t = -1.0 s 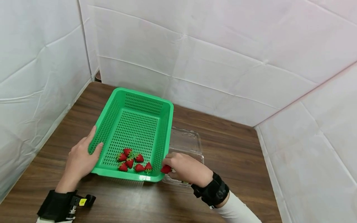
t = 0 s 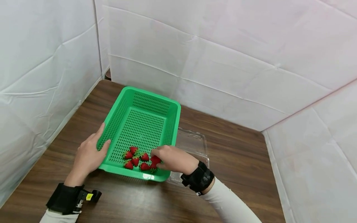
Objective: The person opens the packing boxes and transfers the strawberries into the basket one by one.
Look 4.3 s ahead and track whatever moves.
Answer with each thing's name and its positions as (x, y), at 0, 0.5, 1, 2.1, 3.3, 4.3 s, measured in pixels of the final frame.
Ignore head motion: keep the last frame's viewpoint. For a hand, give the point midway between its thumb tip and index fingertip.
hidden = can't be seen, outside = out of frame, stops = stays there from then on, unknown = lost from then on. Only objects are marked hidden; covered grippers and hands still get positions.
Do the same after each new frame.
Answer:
red strawberry: (156, 160) (149, 156) (143, 156) (135, 162) (133, 164) (136, 164)
right hand: (158, 161) (153, 159) (146, 160) (143, 162) (140, 161) (164, 155)

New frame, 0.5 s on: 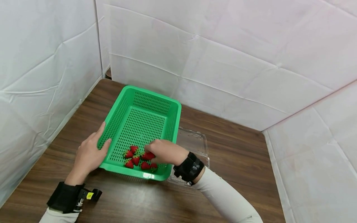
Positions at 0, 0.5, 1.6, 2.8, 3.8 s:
red strawberry: (150, 155) (144, 155) (136, 161) (134, 163) (137, 163)
right hand: (153, 158) (147, 159) (144, 161) (140, 160) (165, 155)

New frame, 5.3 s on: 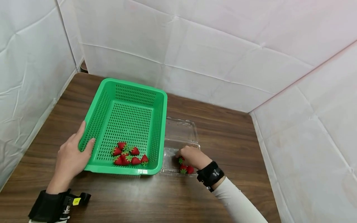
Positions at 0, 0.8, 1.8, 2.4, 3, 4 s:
red strawberry: (182, 161) (181, 161) (175, 148) (163, 140) (147, 140) (129, 147)
right hand: (181, 159) (181, 159) (174, 149) (164, 140) (149, 141) (134, 145)

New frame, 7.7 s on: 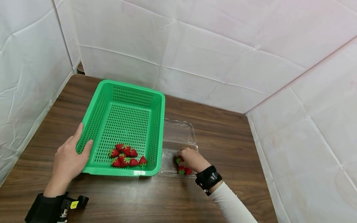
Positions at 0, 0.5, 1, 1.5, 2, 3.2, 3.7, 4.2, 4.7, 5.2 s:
red strawberry: (180, 160) (179, 160) (174, 159) (171, 154) (170, 153) (142, 144) (128, 146) (121, 153) (117, 157) (118, 158)
right hand: (180, 160) (177, 160) (173, 157) (170, 155) (169, 154) (143, 145) (130, 147) (123, 154) stops

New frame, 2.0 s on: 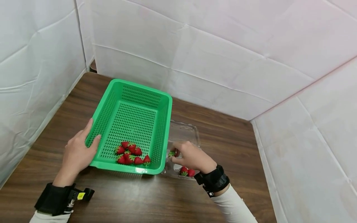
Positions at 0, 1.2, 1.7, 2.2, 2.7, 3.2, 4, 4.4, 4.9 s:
red strawberry: (173, 154) (148, 143) (134, 144) (127, 150) (123, 154) (123, 155) stops
right hand: (173, 155) (147, 144) (136, 145) (128, 151) (127, 155) (128, 153) (131, 146) (147, 143) (166, 147)

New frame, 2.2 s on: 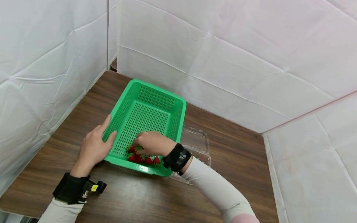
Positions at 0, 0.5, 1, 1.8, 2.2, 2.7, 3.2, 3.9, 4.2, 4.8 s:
right hand: (139, 150) (138, 153) (139, 152) (143, 146) (158, 144) (177, 150) (185, 157) (192, 173) stops

